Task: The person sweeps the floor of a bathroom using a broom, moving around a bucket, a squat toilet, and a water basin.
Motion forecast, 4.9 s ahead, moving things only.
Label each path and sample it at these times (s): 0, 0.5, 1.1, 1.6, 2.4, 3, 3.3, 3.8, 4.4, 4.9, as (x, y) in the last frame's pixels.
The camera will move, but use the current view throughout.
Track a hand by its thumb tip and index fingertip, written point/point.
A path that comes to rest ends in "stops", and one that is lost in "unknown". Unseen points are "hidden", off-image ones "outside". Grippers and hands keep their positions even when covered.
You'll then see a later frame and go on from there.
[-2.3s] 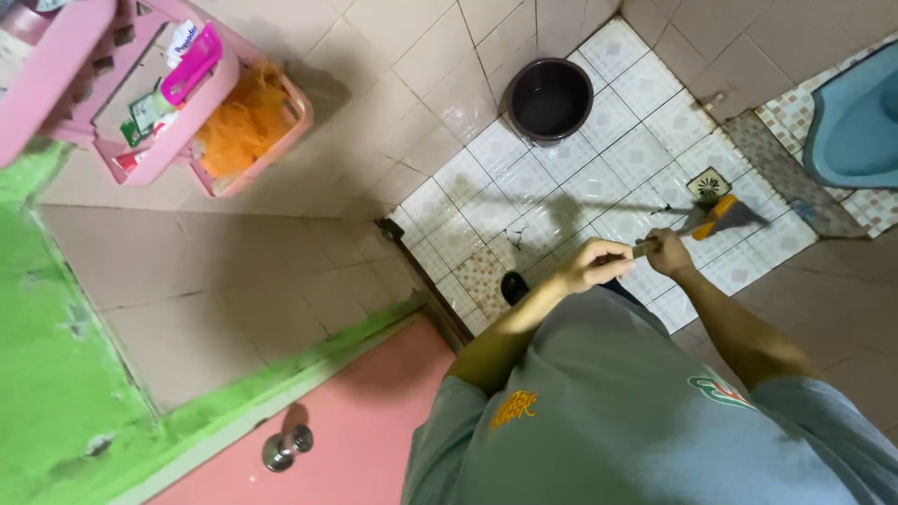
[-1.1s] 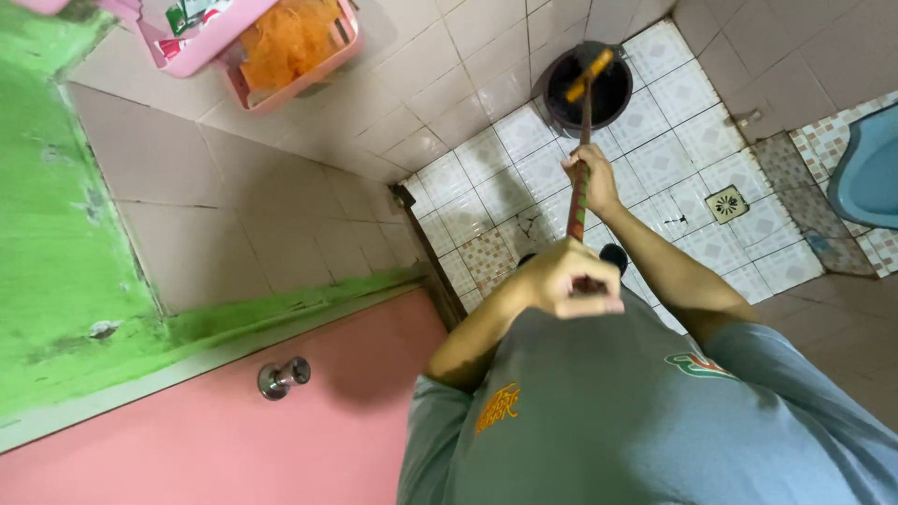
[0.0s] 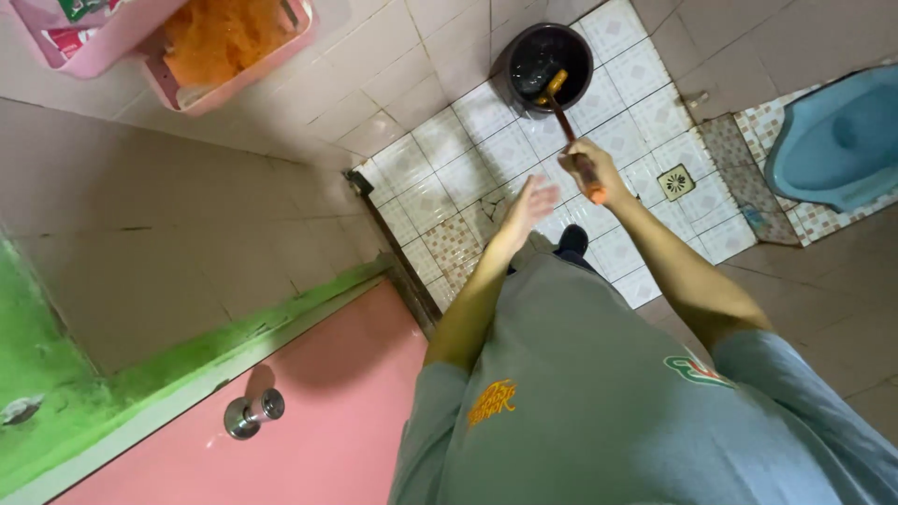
long-handled broom with orange head: (568, 133) (610, 225) (528, 240) (477, 255) (555, 227) (467, 261) (559, 236) (708, 227) (595, 274) (702, 228)
left hand: (530, 177)/(547, 176) (576, 172)/(598, 186) (522, 196)/(520, 205) (471, 230)/(478, 238) (520, 238)/(536, 237) (456, 233)/(482, 237) (569, 218)/(575, 225) (702, 233)/(706, 219) (597, 263)/(603, 267) (728, 221)/(733, 225)
right hand: (572, 183)/(570, 158) (632, 306)/(642, 312) (605, 386)/(611, 376) (533, 301)/(539, 305) (534, 260)/(534, 253) (497, 302)/(519, 293) (589, 294)/(593, 299) (701, 308)/(698, 295) (673, 312)/(671, 311) (713, 308)/(716, 293)

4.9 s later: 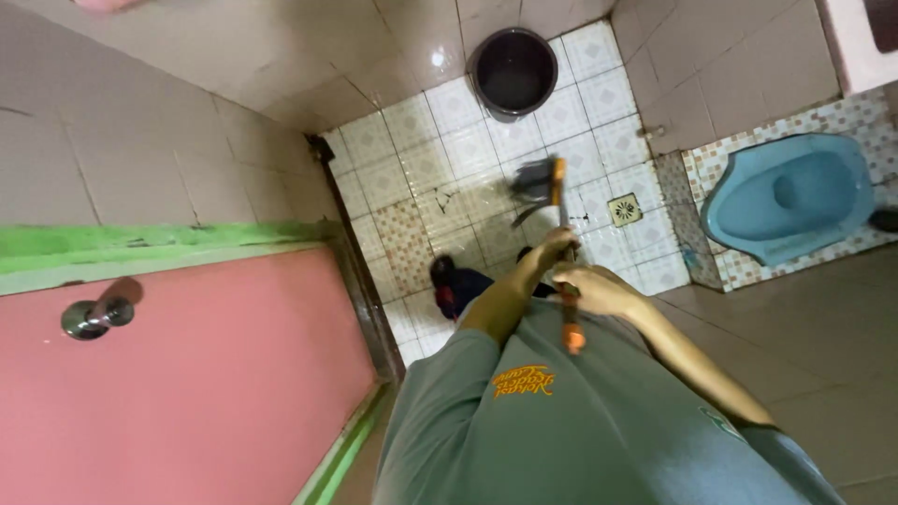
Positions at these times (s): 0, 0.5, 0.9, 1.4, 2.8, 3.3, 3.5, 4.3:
long-handled broom with orange head: (564, 227) (443, 212) (341, 200) (394, 158) (423, 233) (476, 330) (460, 340) (372, 235)
left hand: (592, 227)/(600, 233) (474, 206)/(478, 206) (380, 198)/(383, 190) (434, 166)/(443, 160) (459, 211)/(469, 216) (518, 326)/(518, 314) (491, 324)/(490, 312) (429, 245)/(427, 237)
right hand: (552, 301)/(561, 288) (433, 275)/(431, 262) (370, 224)/(366, 230) (377, 223)/(379, 210) (413, 303)/(437, 307) (431, 353)/(450, 354) (427, 366)/(453, 368) (344, 290)/(365, 301)

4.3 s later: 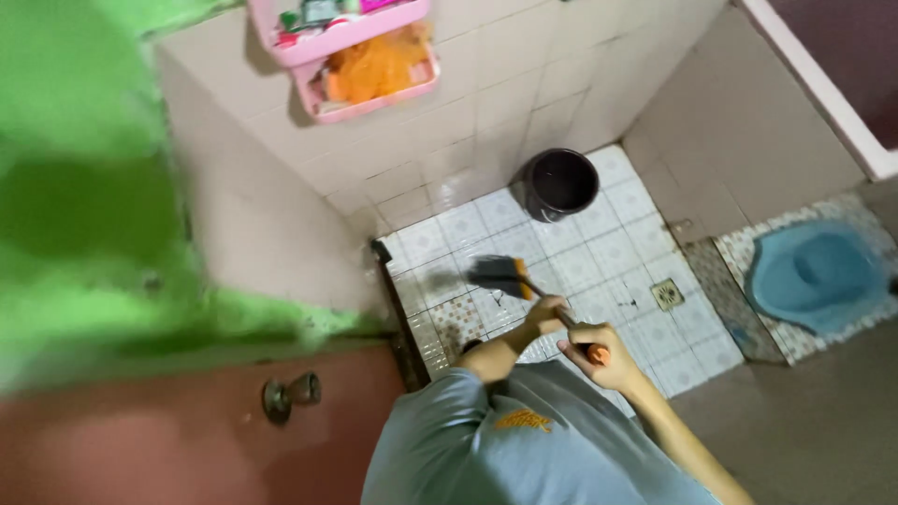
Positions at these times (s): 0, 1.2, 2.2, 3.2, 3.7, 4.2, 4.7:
long-handled broom with orange head: (547, 300) (482, 281) (548, 253) (802, 281) (758, 153) (786, 150) (830, 314)
left hand: (581, 312)/(577, 306) (513, 296)/(515, 290) (539, 275)/(543, 271) (764, 321)/(759, 318) (719, 197)/(717, 190) (745, 199)/(744, 199) (764, 351)/(767, 345)
right hand: (559, 345)/(583, 354) (487, 334)/(513, 334) (567, 324)/(590, 316) (766, 299)/(791, 309) (788, 184)/(814, 191) (826, 161)/(849, 175) (830, 269)/(839, 285)

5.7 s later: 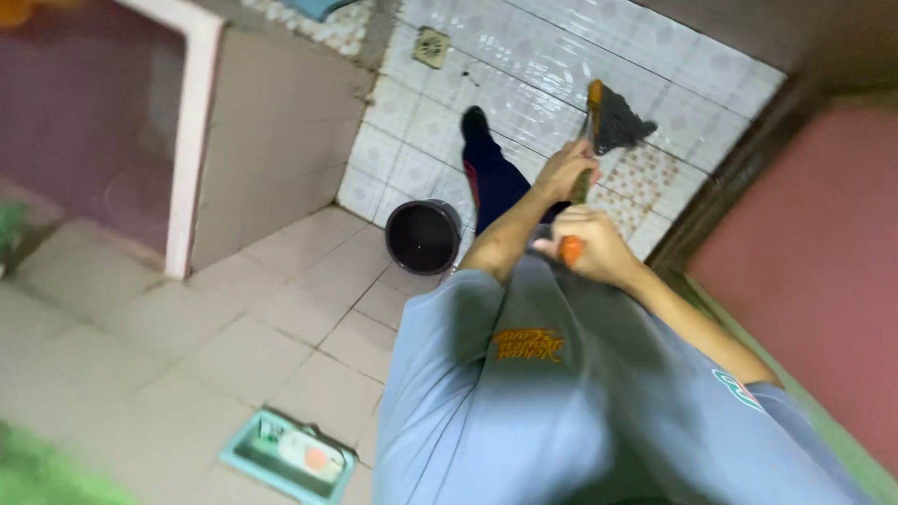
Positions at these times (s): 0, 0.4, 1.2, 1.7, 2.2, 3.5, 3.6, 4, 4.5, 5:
long-handled broom with orange head: (586, 151) (443, 154) (671, 190) (526, 172) (477, 149) (409, 71) (442, 106) (590, 189) (640, 211) (630, 207)
small blue sachet: outside outside outside outside outside outside (392, 105) stops
left hand: (598, 177)/(595, 174) (473, 158)/(467, 152) (671, 215)/(664, 204) (540, 181)/(531, 171) (505, 144)/(496, 145) (428, 26)/(429, 35) (436, 69)/(440, 76) (570, 147)/(558, 166) (597, 168)/(593, 173) (615, 158)/(597, 168)
right hand: (537, 249)/(568, 247) (494, 260)/(522, 248) (579, 276)/(614, 283) (513, 293)/(543, 280) (532, 247)/(565, 236) (494, 67)/(489, 40) (522, 71)/(509, 41) (637, 134)/(605, 109) (651, 174)/(640, 142) (771, 223)/(749, 212)

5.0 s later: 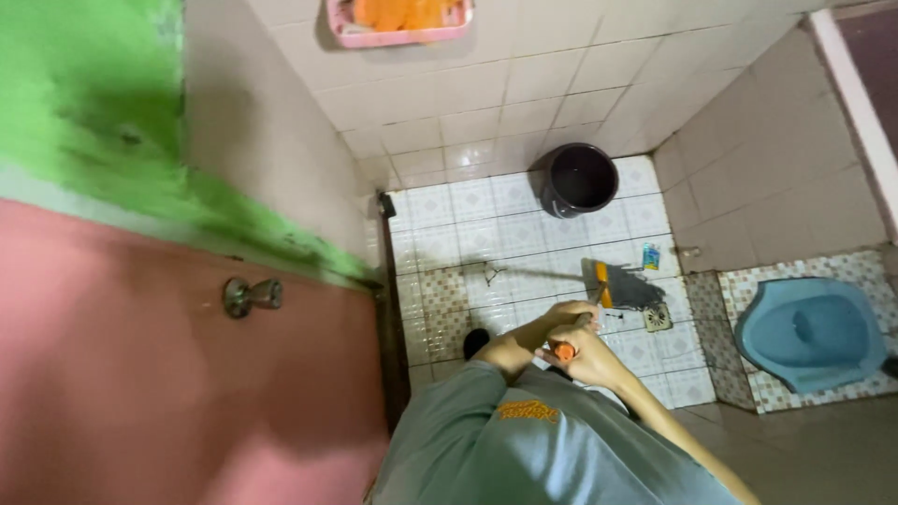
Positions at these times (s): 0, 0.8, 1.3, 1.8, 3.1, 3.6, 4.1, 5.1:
long-handled broom with orange head: (591, 309) (511, 279) (564, 245) (533, 233) (605, 259) (585, 280) (485, 241) (481, 194)
left hand: (599, 330)/(601, 317) (539, 299)/(539, 294) (566, 272)/(567, 266) (553, 249)/(547, 244) (618, 286)/(611, 287) (587, 307)/(583, 300) (498, 261)/(495, 248) (495, 229)/(489, 223)
right hand: (540, 356)/(556, 353) (545, 319)/(565, 328) (562, 266)/(587, 265) (536, 247)/(561, 239) (576, 309)/(595, 313) (578, 353)/(602, 352) (539, 303)/(568, 306) (470, 230)/(497, 226)

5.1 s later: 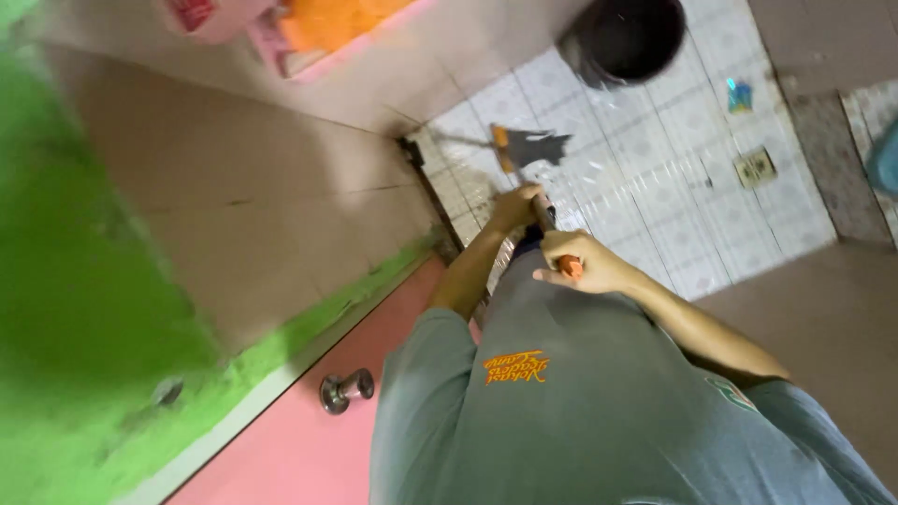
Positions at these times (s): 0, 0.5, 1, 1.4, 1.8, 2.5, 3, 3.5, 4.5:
long-handled broom with orange head: (529, 189) (528, 182) (648, 188) (541, 221) (608, 271) (768, 345) (557, 362) (677, 329) (557, 304)
left hand: (552, 202)/(543, 195) (555, 188)/(555, 178) (661, 208)/(666, 195) (566, 214)/(561, 205) (624, 243)/(616, 238) (749, 350)/(760, 317) (572, 336)/(569, 327) (688, 319)/(681, 309) (589, 283)/(583, 273)
right hand: (539, 277)/(569, 264) (566, 238)/(590, 244) (591, 253)/(622, 251) (567, 293)/(595, 281) (709, 330)/(739, 328) (727, 415)/(754, 405) (634, 442)/(664, 431) (649, 428)/(675, 427) (635, 355)/(655, 358)

